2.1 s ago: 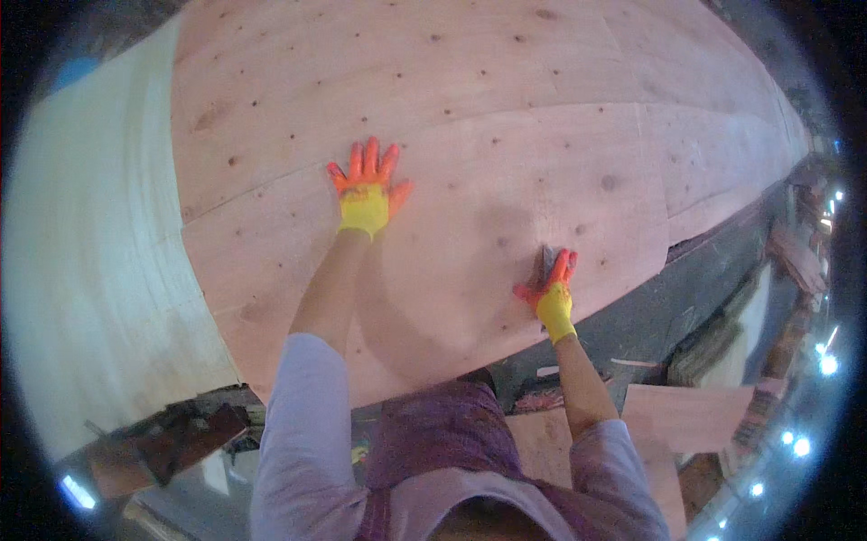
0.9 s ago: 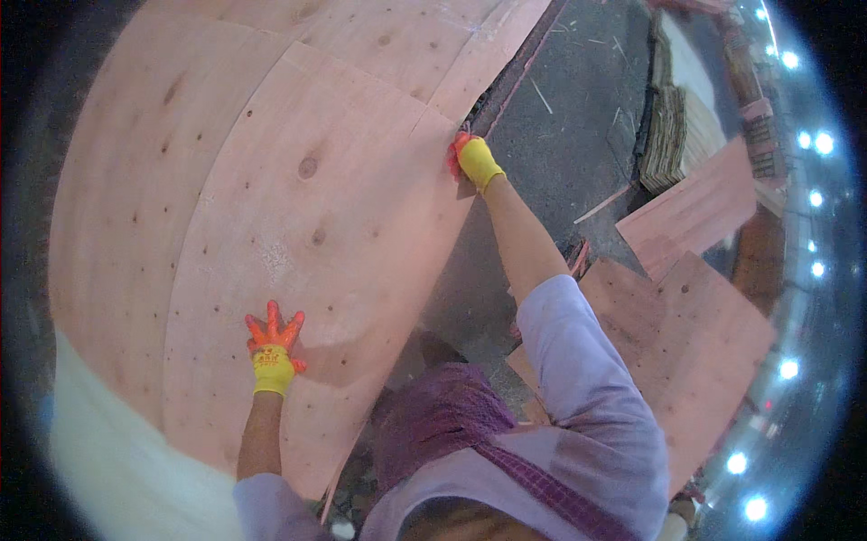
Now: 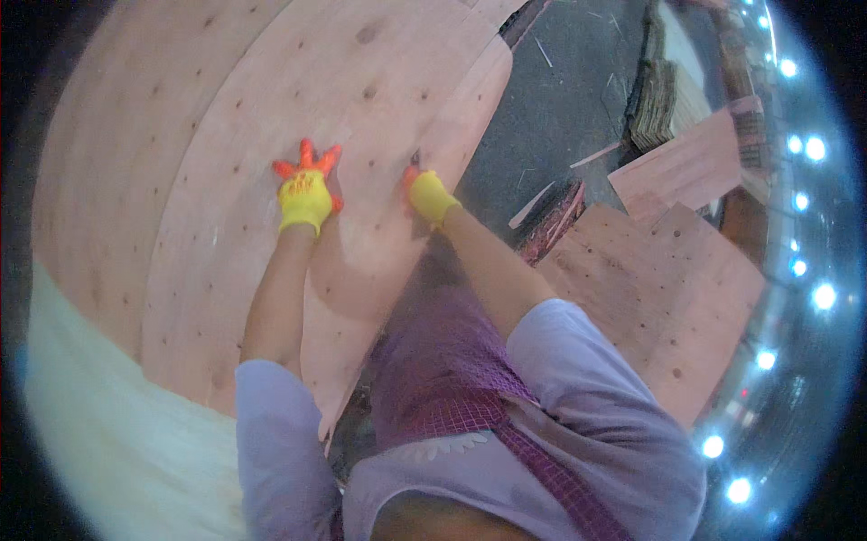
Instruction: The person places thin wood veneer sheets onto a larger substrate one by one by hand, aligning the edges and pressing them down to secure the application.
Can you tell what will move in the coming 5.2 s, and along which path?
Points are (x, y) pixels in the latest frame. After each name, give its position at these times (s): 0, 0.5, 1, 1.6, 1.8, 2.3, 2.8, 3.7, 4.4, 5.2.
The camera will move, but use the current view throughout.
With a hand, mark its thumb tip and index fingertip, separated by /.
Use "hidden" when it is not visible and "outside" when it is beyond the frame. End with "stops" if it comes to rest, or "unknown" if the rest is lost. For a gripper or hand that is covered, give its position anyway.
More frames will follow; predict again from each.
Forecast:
small metal utility knife: (415, 162) (416, 159) (376, 236) (304, 383) (306, 383) (303, 391) (327, 346) (403, 194) (525, 307) (586, 484)
narrow pink veneer strip: (454, 156) (454, 156) (454, 156) (454, 156) (454, 156) (454, 156) (454, 156) (387, 271) (449, 311) (480, 396)
left hand: (325, 209)/(331, 152) (269, 401)/(271, 366) (265, 398)/(269, 356) (265, 386)/(266, 345) (267, 394)/(268, 349) (260, 385)/(266, 340) (259, 381)/(248, 338) (293, 335)/(264, 288) (311, 355)/(302, 342) (356, 453)/(332, 426)
right hand: (401, 198)/(399, 193) (410, 166)/(407, 177) (368, 242)/(367, 251) (296, 390)/(302, 398) (297, 390)/(303, 403) (298, 397)/(304, 412) (333, 358)/(321, 360) (423, 205)/(415, 192) (516, 312)/(523, 299) (588, 484)/(589, 487)

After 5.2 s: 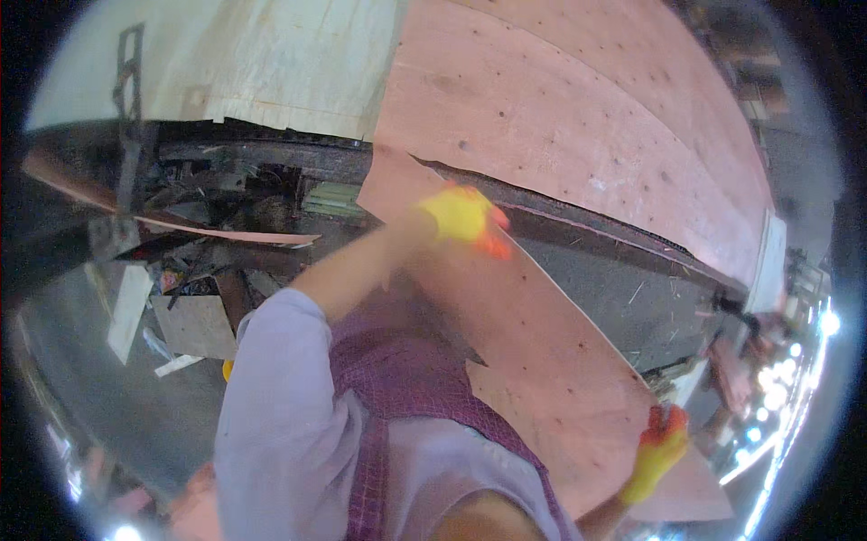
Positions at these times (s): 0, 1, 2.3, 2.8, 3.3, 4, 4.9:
small metal utility knife: (664, 414) hidden hidden (495, 176) (454, 139) (468, 190) (478, 329)
narrow pink veneer strip: (542, 352) (570, 132) (351, 3) outside outside (196, 42) (345, 38)
left hand: (499, 257)/(500, 222) outside unknown

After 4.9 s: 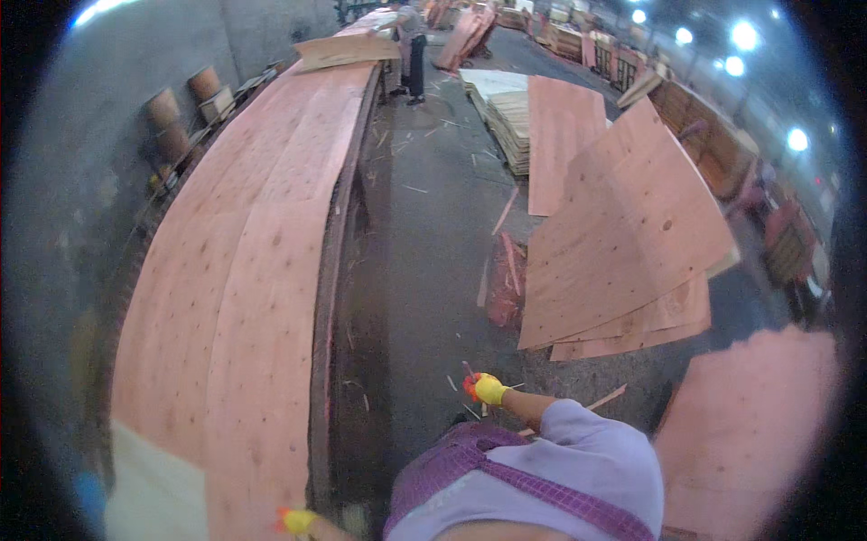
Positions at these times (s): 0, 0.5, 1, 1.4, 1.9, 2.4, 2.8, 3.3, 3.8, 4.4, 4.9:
small metal utility knife: (469, 372) (553, 372) (621, 350) (686, 321) (700, 303) (712, 308) (716, 319) (696, 292) (688, 276) (663, 289) (637, 225)
wide pink veneer sheet with knots: (623, 230) (623, 230) (623, 230) (623, 230) (639, 235) (617, 257) (604, 265) (637, 235) (639, 218) (614, 211) (614, 207)
left hand: (278, 507)/(273, 503) (277, 406)/(276, 401) (346, 260)/(346, 259) (480, 228)/(473, 216) (494, 241)/(489, 229) (428, 267)/(423, 258) (332, 290)/(321, 284) (546, 272)/(548, 256) (637, 289)/(635, 285) (592, 238)/(595, 238) (580, 227)/(583, 223)
right hand: (466, 383)/(463, 387) (563, 369)/(561, 371) (589, 365)/(588, 365) (684, 315)/(695, 310) (700, 293)/(705, 288) (703, 292)/(712, 288) (703, 303)/(705, 297) (686, 278)/(692, 279) (670, 263)/(676, 260) (654, 286)/(665, 268) (627, 223)/(636, 227)

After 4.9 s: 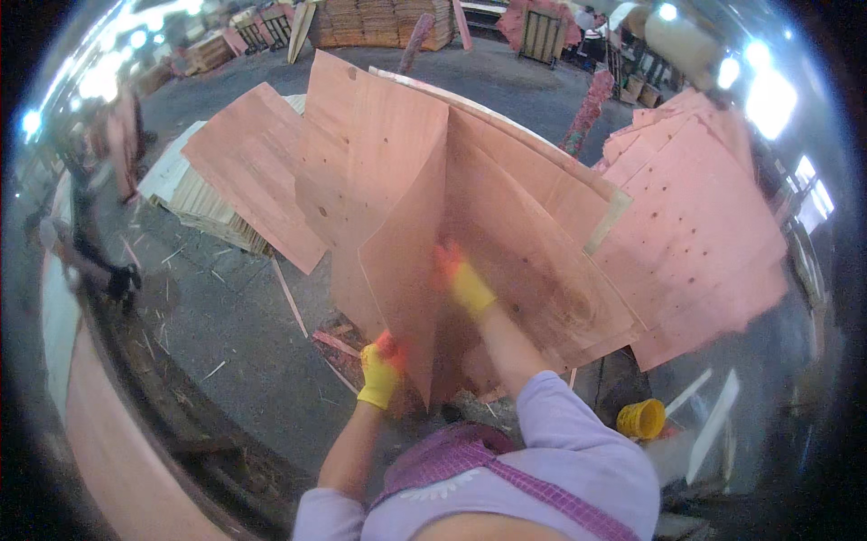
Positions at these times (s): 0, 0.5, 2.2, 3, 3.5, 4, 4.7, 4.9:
small metal utility knife: (444, 246) hidden (326, 358) (406, 357) (426, 391) hidden hidden hidden
wide pink veneer sheet with knots: (386, 223) (364, 241) (302, 286) (317, 329) (341, 241) (320, 254) (322, 246) (334, 249)
left hand: (402, 345)/(399, 335) (377, 345)/(372, 335) (325, 426)/(314, 416) (366, 443)/(359, 445) (418, 405)/(395, 388) (398, 455)/(376, 433) (385, 467)/(372, 459) (395, 469)/(382, 459)
right hand: (434, 260)/(442, 243) (386, 269)/(403, 242) (322, 376)/(325, 338) (403, 370)/(394, 362) (398, 375)/(388, 352) (392, 413)/(376, 408) (404, 404)/(399, 405) (388, 412)/(377, 426)

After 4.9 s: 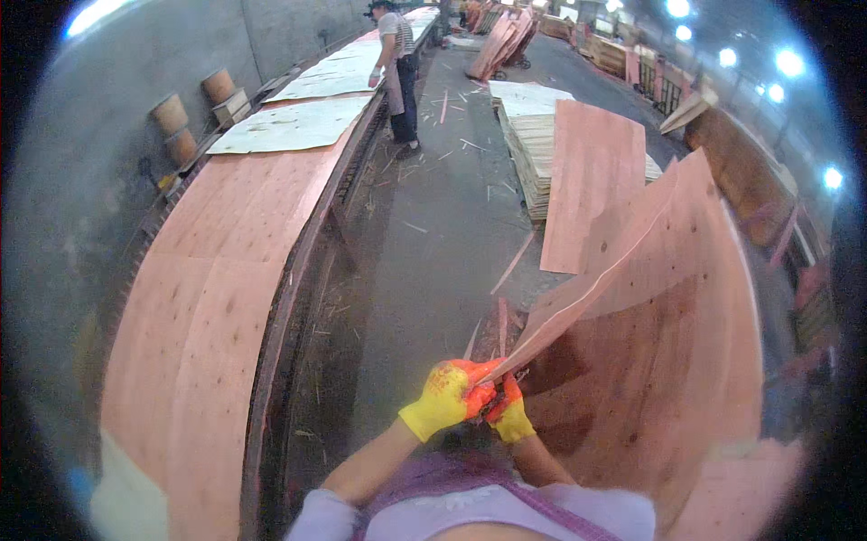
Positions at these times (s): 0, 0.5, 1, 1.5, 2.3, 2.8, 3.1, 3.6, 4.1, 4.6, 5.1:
wide pink veneer sheet with knots: (603, 270) (536, 333) (529, 385) (547, 427) (461, 457) (335, 526) (323, 533) (137, 429) outside outside (133, 531)
left hand: (489, 393)/(496, 378) (453, 377)/(457, 352) (480, 411)/(491, 375) (487, 428)/(507, 406) (448, 423)/(447, 409) (307, 529)/(310, 521) outside/(285, 539) (117, 516)/(110, 509) outside outside outside
right hand: (512, 375)/(492, 373) (536, 376)/(525, 368) (542, 372)/(522, 370) (549, 391)/(532, 388) (506, 389)/(496, 394) (463, 418)/(453, 422) (453, 431)/(443, 432) (163, 342)/(155, 333) outside/(198, 538) (212, 501)/(214, 496) (184, 507)/(184, 502)

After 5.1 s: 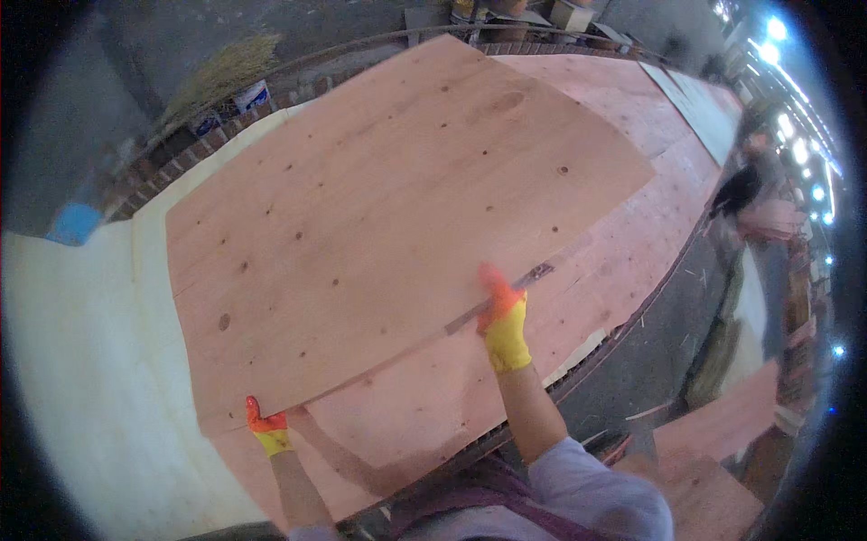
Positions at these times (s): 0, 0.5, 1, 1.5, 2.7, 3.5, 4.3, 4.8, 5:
small metal utility knife: (522, 284) (484, 267) (455, 277) (426, 286) (482, 472) hidden (437, 475) hidden hidden
narrow pink veneer strip: (433, 399) (433, 399) (433, 399) (433, 399) (399, 437) (374, 421) (350, 422) (380, 418) (376, 400)
wide pink veneer sheet with knots: (386, 216) (338, 232) (311, 246) (286, 258) (279, 288) stops
left hand: (251, 400)/(249, 387) (263, 360)/(267, 356) (258, 359)/(266, 355) (268, 361)/(275, 356) (218, 473)/(221, 465) (233, 470)/(229, 463) (273, 473)/(269, 469) (262, 468)/(260, 470) (259, 472)/(257, 476)
right hand: (487, 279)/(475, 267) (462, 262)/(463, 260) (455, 243)/(462, 250) (472, 268)/(472, 265) (437, 474)/(447, 467) (410, 480)/(415, 469) (440, 462)/(441, 455) (421, 453)/(422, 453) (414, 445)/(419, 439)

